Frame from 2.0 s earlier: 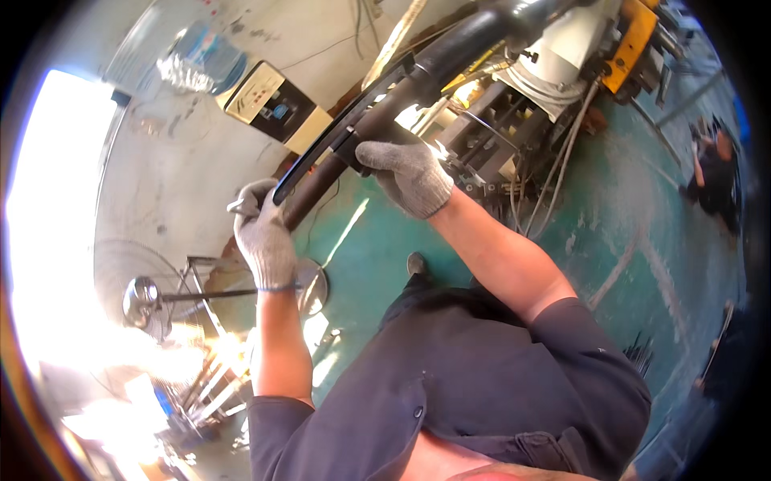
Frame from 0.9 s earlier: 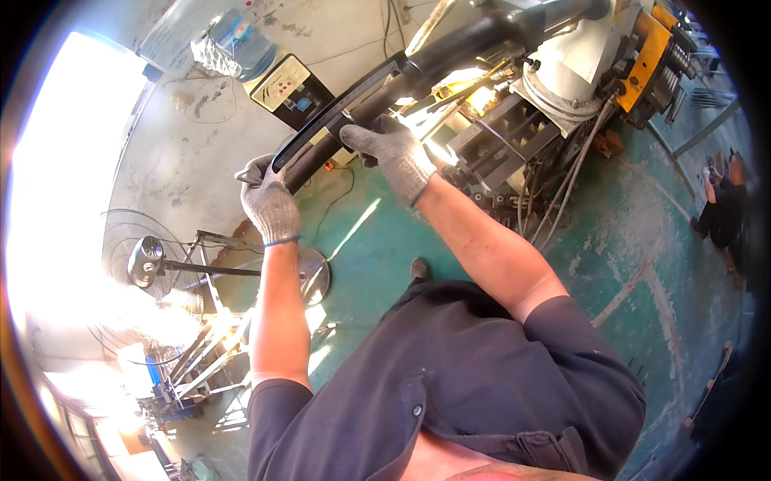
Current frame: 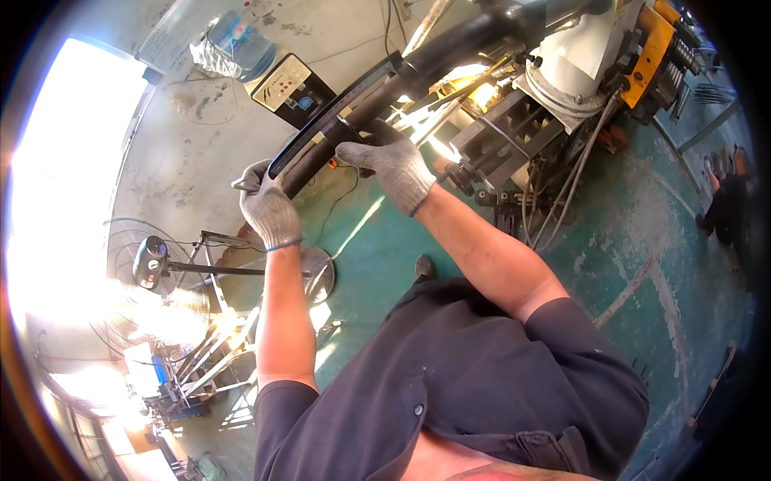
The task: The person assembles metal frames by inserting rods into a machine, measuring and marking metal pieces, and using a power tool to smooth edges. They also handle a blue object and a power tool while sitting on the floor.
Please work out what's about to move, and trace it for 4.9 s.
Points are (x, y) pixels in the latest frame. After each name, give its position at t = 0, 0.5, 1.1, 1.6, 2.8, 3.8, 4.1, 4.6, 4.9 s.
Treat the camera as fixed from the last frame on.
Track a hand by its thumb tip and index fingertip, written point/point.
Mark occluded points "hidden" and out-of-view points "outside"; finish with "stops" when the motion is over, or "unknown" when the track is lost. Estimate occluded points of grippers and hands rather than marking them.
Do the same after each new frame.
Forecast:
silver hex key: (245, 186) (243, 187) (241, 187) (242, 188) (240, 193) (243, 188) (242, 186) (243, 186) (257, 222)
left hand: (275, 167)/(276, 166) (271, 170)/(274, 168) (272, 170)/(268, 164) (272, 171)/(268, 166) (269, 173)/(271, 171) (272, 168)/(274, 168) (273, 168)/(274, 166) (271, 169)/(271, 164) (266, 209)/(264, 200)
right hand: (346, 147)/(346, 133) (341, 139)/(341, 127) (333, 138)/(335, 123) (331, 137)/(336, 123) (341, 161)/(353, 146) (347, 157)/(351, 131) (345, 158)/(347, 134) (351, 157)/(357, 139) (343, 259)/(343, 230)

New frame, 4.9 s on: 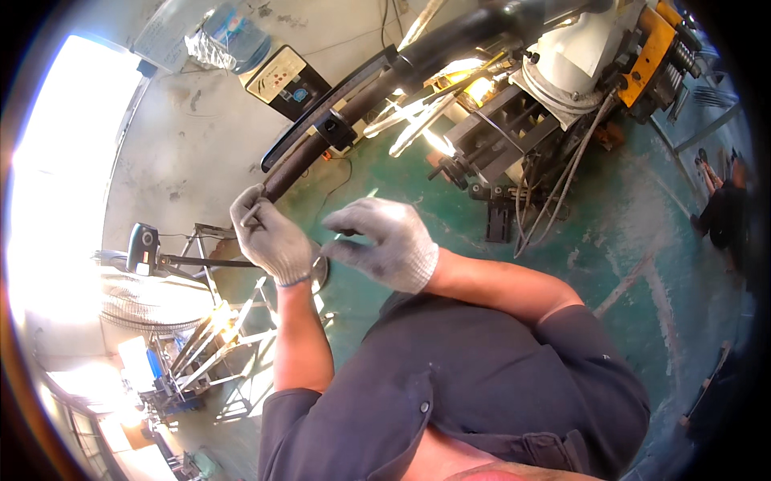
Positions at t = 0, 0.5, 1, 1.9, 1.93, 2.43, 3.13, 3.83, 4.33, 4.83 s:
silver hex key: (251, 214) (348, 195) (367, 113) (385, 111) (386, 111) (390, 114) (405, 119) (421, 126) (391, 126) (389, 128)
left hand: (260, 201)/(258, 192) (393, 234)/(375, 209) (337, 119)/(380, 128) (381, 98)/(414, 117) (382, 97)/(414, 117) (392, 97)/(410, 122) (390, 96)/(413, 119) (394, 99)/(412, 119) (388, 106)/(402, 125) (388, 112)/(402, 129)
right hand: (335, 251)/(336, 222) (350, 204)/(356, 202) (381, 116)/(384, 102) (395, 126)/(395, 111) (397, 125)/(395, 111) (406, 129)/(400, 114) (427, 134)/(421, 116) (420, 141)/(438, 154) (397, 144)/(398, 136) (400, 132)/(402, 122)

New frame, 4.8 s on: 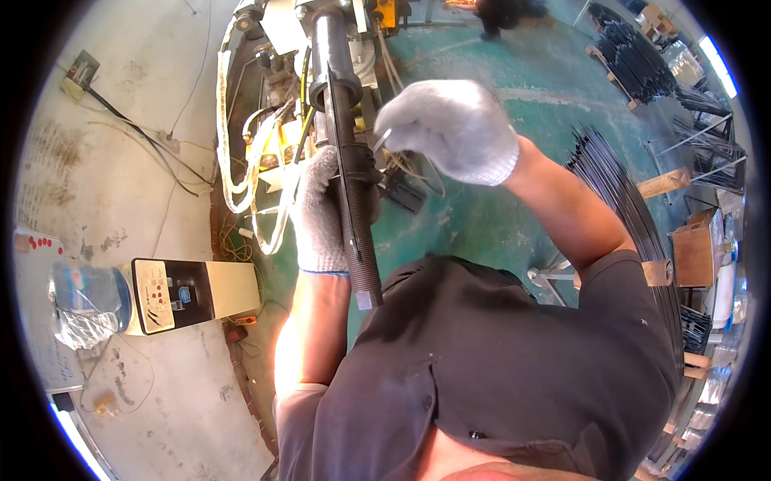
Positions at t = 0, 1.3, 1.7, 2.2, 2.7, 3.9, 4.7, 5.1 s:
silver hex key: (382, 141) (368, 138) (373, 129) (376, 147) (375, 151) hidden (361, 146) (362, 161)
left hand: (337, 153)/(360, 155) (337, 147)/(346, 142) (347, 148)/(352, 142) (334, 149)/(358, 150) (348, 160)/(356, 159) (359, 172)/(359, 162) (354, 158)/(354, 157) (344, 157)/(352, 162)
right hand: (394, 133)/(393, 122) (371, 143)/(392, 119) (388, 138)/(409, 146) (387, 148)/(387, 142) (395, 139)/(387, 130) (388, 142)/(370, 134) (366, 141)/(399, 128) (365, 150)/(389, 130)

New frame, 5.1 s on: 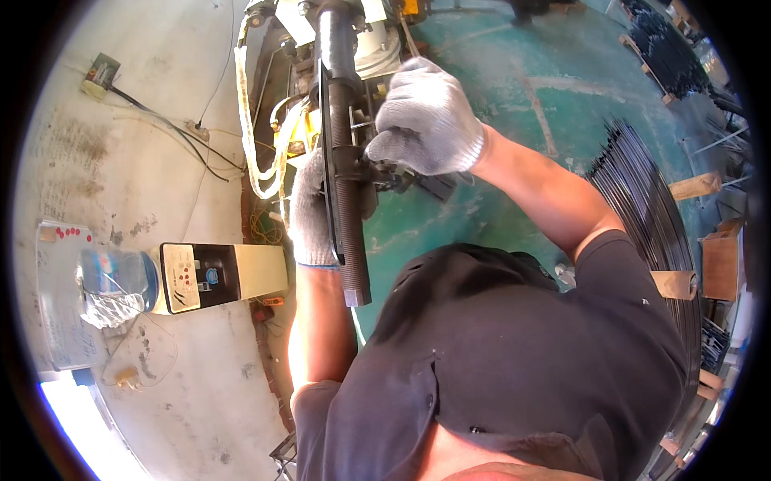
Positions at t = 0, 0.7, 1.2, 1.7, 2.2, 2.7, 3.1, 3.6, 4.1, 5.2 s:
silver hex key: (367, 156) (472, 160) (515, 137) (564, 90) (561, 51) (520, 16) (499, 5) (474, 7) (486, 13) (489, 18)
left hand: (352, 152)/(360, 156) (370, 227)/(373, 226) (520, 162)/(519, 159) (563, 99)/(562, 102) (563, 55)/(561, 59) (525, 21)/(526, 23) (499, 8)/(499, 10) (479, 8)/(479, 11) (486, 10)/(484, 12) (485, 15)/(485, 14)
right hand: (369, 145)/(395, 124) (471, 165)/(464, 171) (514, 147)/(507, 147) (561, 95)/(556, 93) (561, 52)/(557, 54) (541, 19)/(539, 24) (546, 22)/(547, 27) (525, 12)/(526, 17) (525, 26)/(525, 31) (524, 26)/(526, 29)

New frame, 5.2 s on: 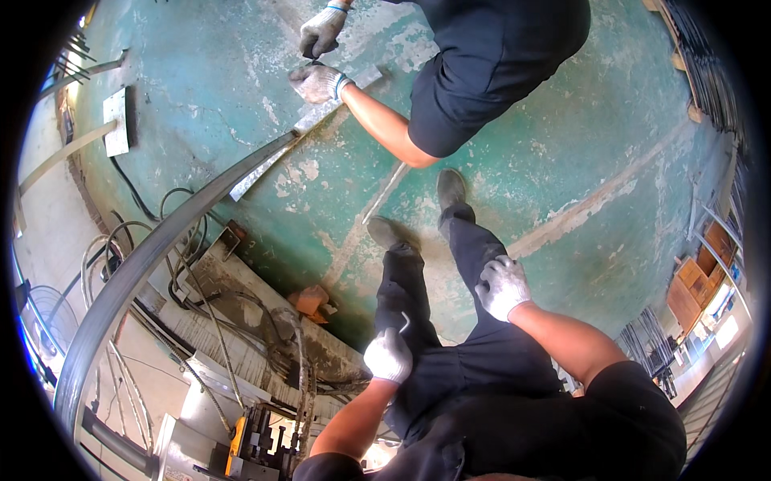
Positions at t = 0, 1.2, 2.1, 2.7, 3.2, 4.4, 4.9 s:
silver hex key: (405, 323) (399, 319) (305, 163) (293, 166) stops
left hand: (397, 339)/(396, 336) (392, 333)/(391, 332) (325, 175)/(327, 163) (298, 173)/(308, 157) (299, 167)/(313, 152) stops
right hand: (480, 286)/(486, 279) (473, 274)/(480, 268) (310, 176)/(315, 174) (295, 176)/(303, 176) stops

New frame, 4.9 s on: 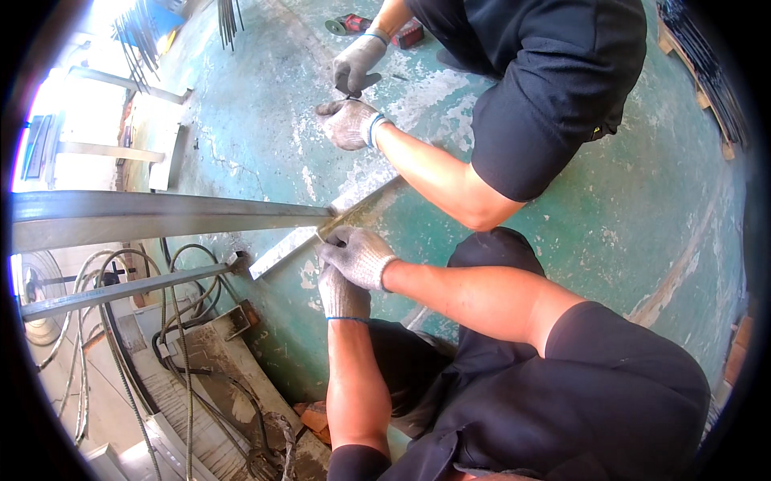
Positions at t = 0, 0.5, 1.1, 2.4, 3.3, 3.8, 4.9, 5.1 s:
left hand: (329, 245)/(342, 235) (359, 252)/(349, 243) (360, 261)/(349, 247) stops

